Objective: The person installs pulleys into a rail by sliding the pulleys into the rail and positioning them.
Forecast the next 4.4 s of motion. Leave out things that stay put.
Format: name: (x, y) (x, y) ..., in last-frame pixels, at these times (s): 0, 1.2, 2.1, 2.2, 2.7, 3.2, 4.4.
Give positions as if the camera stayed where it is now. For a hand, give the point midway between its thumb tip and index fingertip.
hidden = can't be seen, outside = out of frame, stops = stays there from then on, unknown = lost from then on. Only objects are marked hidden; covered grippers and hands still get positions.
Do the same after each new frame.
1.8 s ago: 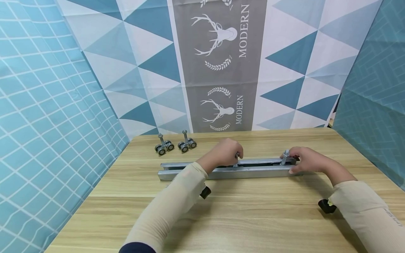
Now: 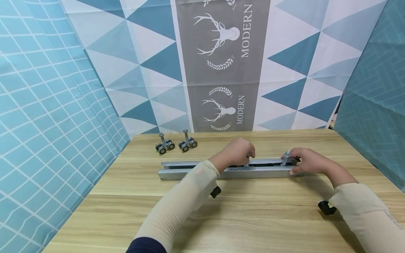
left hand: (246, 158) (245, 157) (217, 142) (213, 142) (199, 137) (191, 133) (183, 132)

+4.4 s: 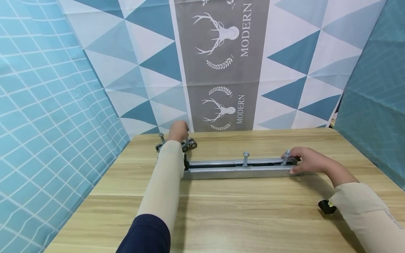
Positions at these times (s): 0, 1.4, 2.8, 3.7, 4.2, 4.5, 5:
metal wheeled pulley with bolt: (188, 143) (183, 145) (150, 162) (149, 172) (153, 172) (154, 172) (157, 171)
left hand: (182, 132) (176, 134) (144, 151) (140, 162) (144, 161) (146, 162) (148, 160)

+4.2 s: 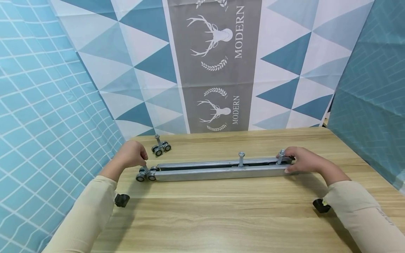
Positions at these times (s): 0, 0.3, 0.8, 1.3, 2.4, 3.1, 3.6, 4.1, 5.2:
metal wheeled pulley with bolt: (147, 174) (149, 173) (150, 173) (155, 172) (167, 167) (172, 167) (176, 167) (181, 167) (192, 166)
left hand: (139, 163) (142, 163) (144, 162) (149, 163) (162, 162) (167, 162) (171, 162) (176, 162) (188, 161)

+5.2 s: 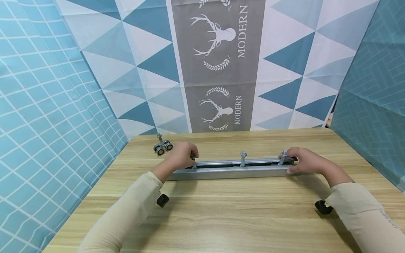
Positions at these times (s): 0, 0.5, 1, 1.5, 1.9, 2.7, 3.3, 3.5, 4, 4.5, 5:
metal wheeled pulley with bolt: (194, 165) (199, 165) (202, 165) stops
left hand: (190, 161) (195, 160) (198, 160) (199, 160) (201, 159) (193, 157) (175, 144) (172, 141) (164, 136) (156, 133) (153, 134)

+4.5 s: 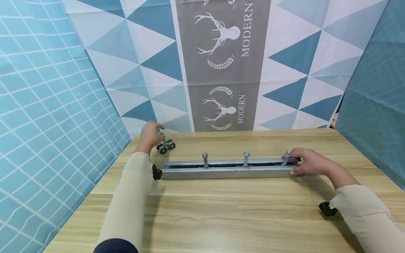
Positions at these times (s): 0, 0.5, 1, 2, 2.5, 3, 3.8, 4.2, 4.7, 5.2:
metal wheeled pulley with bolt: (166, 145) (166, 145) (166, 144) (163, 147) (163, 149) (159, 152) (152, 157) (152, 160) (151, 165) (152, 168)
left hand: (159, 132) (156, 133) (158, 132) (157, 137) (156, 140) (152, 142) (145, 147) (144, 151) (144, 156) (146, 159)

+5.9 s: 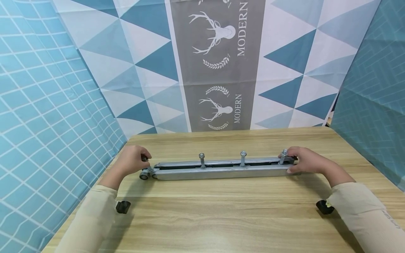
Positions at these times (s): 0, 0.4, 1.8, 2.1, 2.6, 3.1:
metal wheeled pulley with bolt: (149, 171) (152, 171) (165, 167) stops
left hand: (144, 162) (148, 161) (161, 161) (164, 161) stops

